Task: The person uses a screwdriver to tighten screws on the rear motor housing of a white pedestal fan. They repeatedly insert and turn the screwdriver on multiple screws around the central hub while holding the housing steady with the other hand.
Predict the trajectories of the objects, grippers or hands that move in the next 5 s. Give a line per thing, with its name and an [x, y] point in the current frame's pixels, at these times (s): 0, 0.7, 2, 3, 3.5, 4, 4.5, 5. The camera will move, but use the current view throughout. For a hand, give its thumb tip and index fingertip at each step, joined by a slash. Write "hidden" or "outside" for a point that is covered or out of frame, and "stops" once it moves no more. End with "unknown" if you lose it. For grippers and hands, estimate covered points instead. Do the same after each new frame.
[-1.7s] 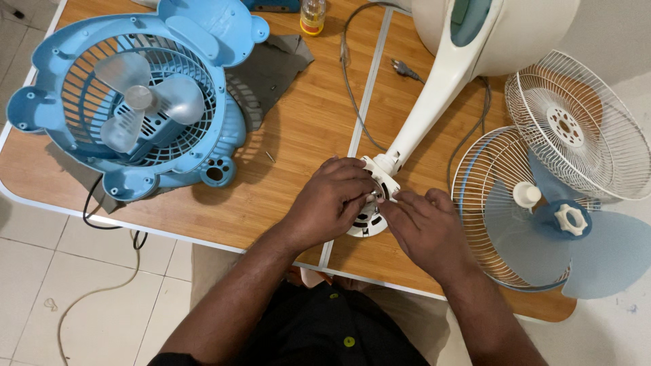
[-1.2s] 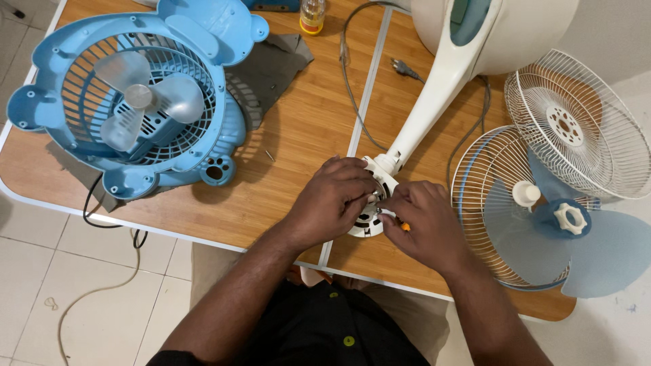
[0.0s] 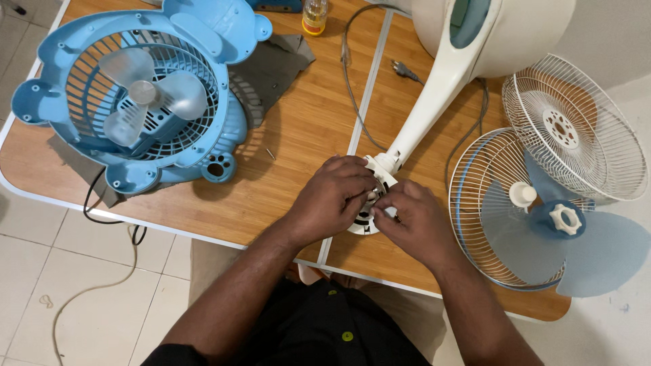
orange and black screwdriver: [401, 221] [401, 221] [401, 221] [414, 220] [402, 212] stops
left hand: [367, 197]/[375, 187] [362, 196]/[371, 186] [360, 193]/[370, 183] [361, 194]/[370, 187] [362, 194]/[370, 185] [364, 194]/[370, 184] [364, 196]/[369, 187] [368, 244]/[320, 161]
right hand: [375, 215]/[381, 210] [382, 208]/[382, 201] [407, 220]/[412, 204] [431, 239]/[425, 214] [410, 232]/[414, 205] [403, 214]/[432, 208] [407, 221]/[418, 197] [402, 220]/[420, 202]

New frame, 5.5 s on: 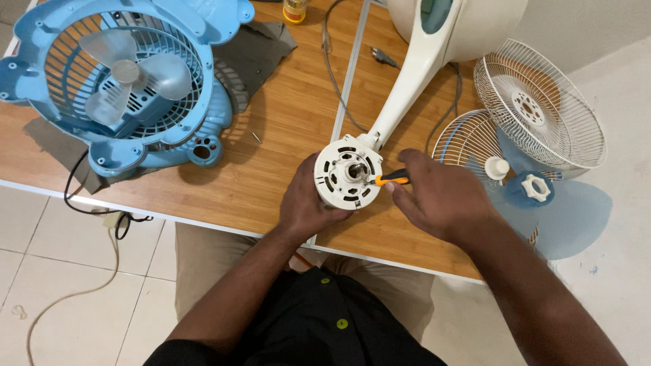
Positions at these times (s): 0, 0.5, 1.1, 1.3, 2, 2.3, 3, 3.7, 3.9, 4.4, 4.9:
left hand: [356, 209]/[334, 153] [358, 213]/[325, 149] [386, 197]/[382, 159] [387, 185]/[384, 170] [382, 187]/[387, 170] [383, 184]/[389, 163] [381, 182]/[384, 167] stops
right hand: [389, 188]/[407, 162] [389, 193]/[398, 172] [386, 190]/[411, 176] [392, 195]/[397, 161] [386, 189]/[416, 178] [389, 186]/[408, 166] [396, 187]/[400, 163] [386, 185]/[410, 165] [386, 190]/[404, 151] [392, 188]/[394, 157] [388, 187]/[402, 165]

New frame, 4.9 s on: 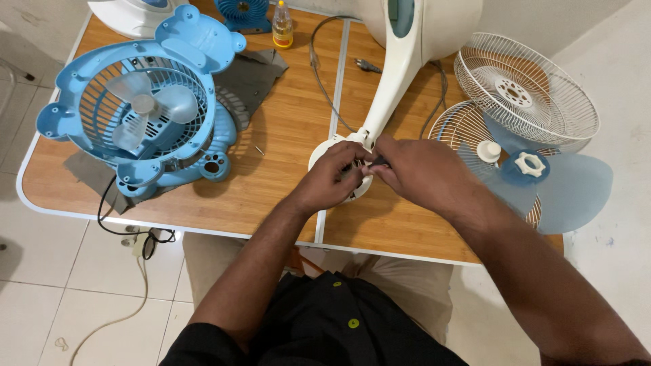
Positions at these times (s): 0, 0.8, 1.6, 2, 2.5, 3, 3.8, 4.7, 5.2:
left hand: [368, 172]/[370, 161] [370, 173]/[369, 159] [372, 182]/[369, 165] stops
right hand: [372, 172]/[383, 152] [377, 166]/[368, 144] [380, 177]/[371, 141] [374, 181]/[386, 137] [373, 185]/[402, 137] [378, 186]/[412, 135] [375, 182]/[421, 130] [373, 187]/[414, 134] [372, 184]/[409, 132]

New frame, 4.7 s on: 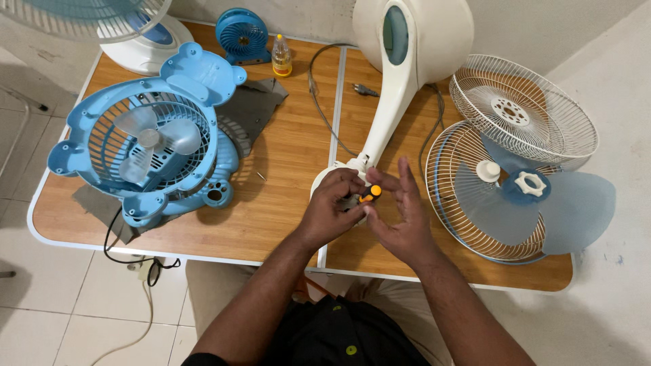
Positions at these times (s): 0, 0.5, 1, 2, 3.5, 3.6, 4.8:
right hand: [365, 210]/[402, 158] [365, 207]/[397, 157] [368, 213]/[396, 166] [365, 206]/[399, 156] [366, 204]/[375, 170] stops

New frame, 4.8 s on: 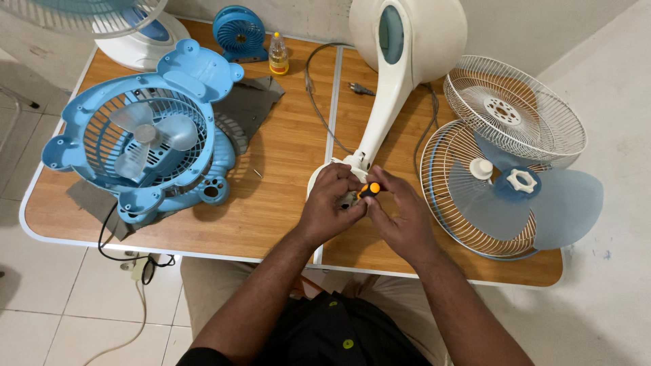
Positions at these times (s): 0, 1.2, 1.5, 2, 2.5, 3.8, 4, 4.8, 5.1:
orange and black screwdriver: [368, 190] [370, 195] [367, 190] [369, 192] [369, 193] [389, 197] [406, 191] [389, 228] [389, 228]
left hand: [366, 205]/[361, 188] [367, 207]/[360, 189] [366, 205]/[361, 187] [367, 206]/[359, 190] [368, 207]/[361, 191] [342, 195]/[346, 186] [344, 194]/[347, 187] stops
right hand: [366, 202]/[376, 165] [363, 204]/[377, 164] [365, 202]/[379, 161] [363, 209]/[382, 161] [367, 205]/[381, 161] [394, 190]/[398, 184] [409, 189]/[410, 178] [343, 233]/[373, 177] [345, 234]/[369, 180]

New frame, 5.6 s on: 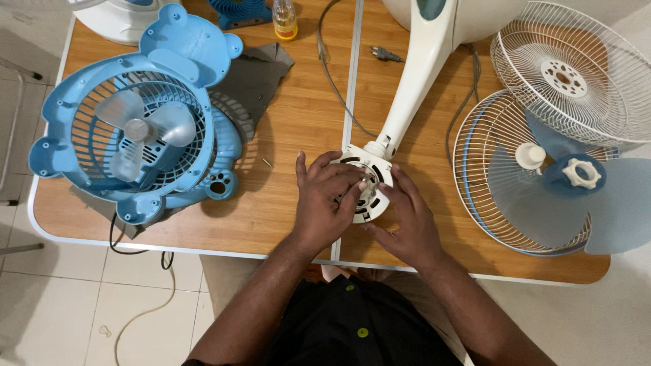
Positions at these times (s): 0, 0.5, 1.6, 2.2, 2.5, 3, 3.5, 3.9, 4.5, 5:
right hand: [366, 226]/[381, 184] [369, 224]/[376, 193] [380, 212]/[377, 202] [381, 202]/[383, 191] [391, 216]/[393, 209] [385, 232]/[389, 232] [415, 209]/[412, 206] [358, 244]/[389, 175] [349, 237]/[381, 166] [350, 236]/[383, 168]

